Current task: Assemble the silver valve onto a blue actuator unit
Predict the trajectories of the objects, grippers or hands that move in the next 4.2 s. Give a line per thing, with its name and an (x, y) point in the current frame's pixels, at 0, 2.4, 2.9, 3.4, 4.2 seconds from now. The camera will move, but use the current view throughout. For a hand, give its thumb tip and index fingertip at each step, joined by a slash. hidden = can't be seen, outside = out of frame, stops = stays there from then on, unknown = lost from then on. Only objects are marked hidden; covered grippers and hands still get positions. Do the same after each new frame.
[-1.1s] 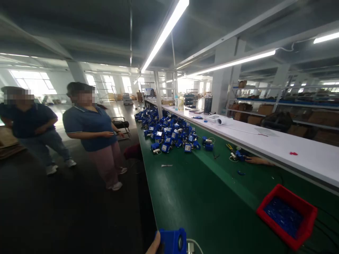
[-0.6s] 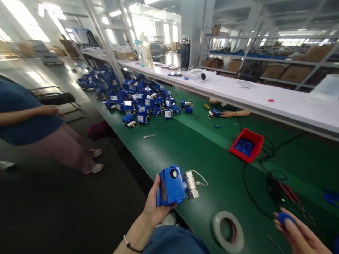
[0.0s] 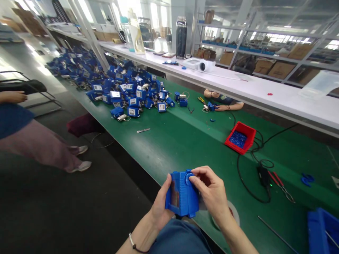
blue actuator unit with silver valve: (183, 193) (199, 179) (195, 179) (192, 178) (192, 181)
long L-shaped metal hex key: (278, 235) hidden hidden hidden (197, 174)
left hand: (174, 176)/(188, 179) (198, 172)/(196, 171) (194, 175)/(193, 170) (191, 176)/(193, 171) (193, 177)/(194, 172)

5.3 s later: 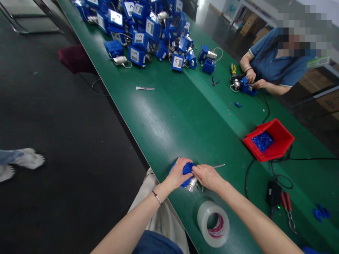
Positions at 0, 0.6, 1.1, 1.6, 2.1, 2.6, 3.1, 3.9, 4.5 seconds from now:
long L-shaped metal hex key: (211, 168) (206, 188) (201, 207) (194, 208) (197, 172) (212, 157) (194, 170) (215, 200) (235, 206)
right hand: (192, 173)/(195, 175) (192, 170)/(191, 172) (193, 169)/(190, 174) (195, 169)/(191, 175) (194, 174)/(196, 175) (196, 174)/(196, 174) (192, 173)/(193, 176) (199, 198)/(201, 199) (214, 202)/(216, 205)

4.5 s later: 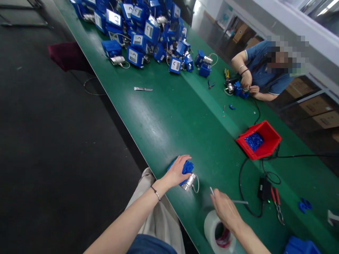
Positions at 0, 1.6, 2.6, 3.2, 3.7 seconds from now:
long L-shaped metal hex key: (230, 200) hidden (168, 189) (192, 177) (205, 171)
right hand: (211, 198)/(213, 201) (190, 169)/(189, 175) (165, 181)/(162, 187) unknown

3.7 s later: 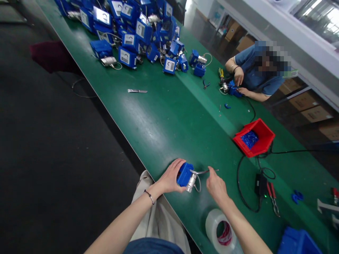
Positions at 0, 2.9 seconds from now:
long L-shaped metal hex key: (204, 171) (190, 192)
right hand: (211, 180)/(208, 169) (195, 212)/(190, 209)

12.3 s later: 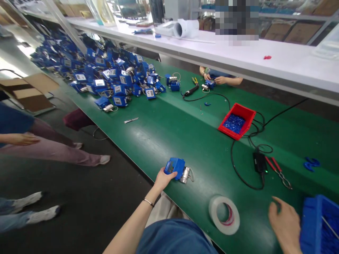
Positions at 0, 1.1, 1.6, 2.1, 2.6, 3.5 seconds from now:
blue actuator unit with silver valve: (177, 169) (150, 151) (149, 159) (166, 161) (172, 160) (141, 147)
left hand: (176, 172)/(169, 168) (137, 151)/(144, 146) (136, 165)/(142, 150) (148, 153)/(157, 154) (157, 151)/(164, 149) (124, 156)/(136, 136)
right hand: (273, 206)/(273, 199) (172, 156)/(167, 164) (157, 172)/(160, 163) (174, 171)/(170, 172) (179, 170)/(173, 172) (146, 162)/(156, 152)

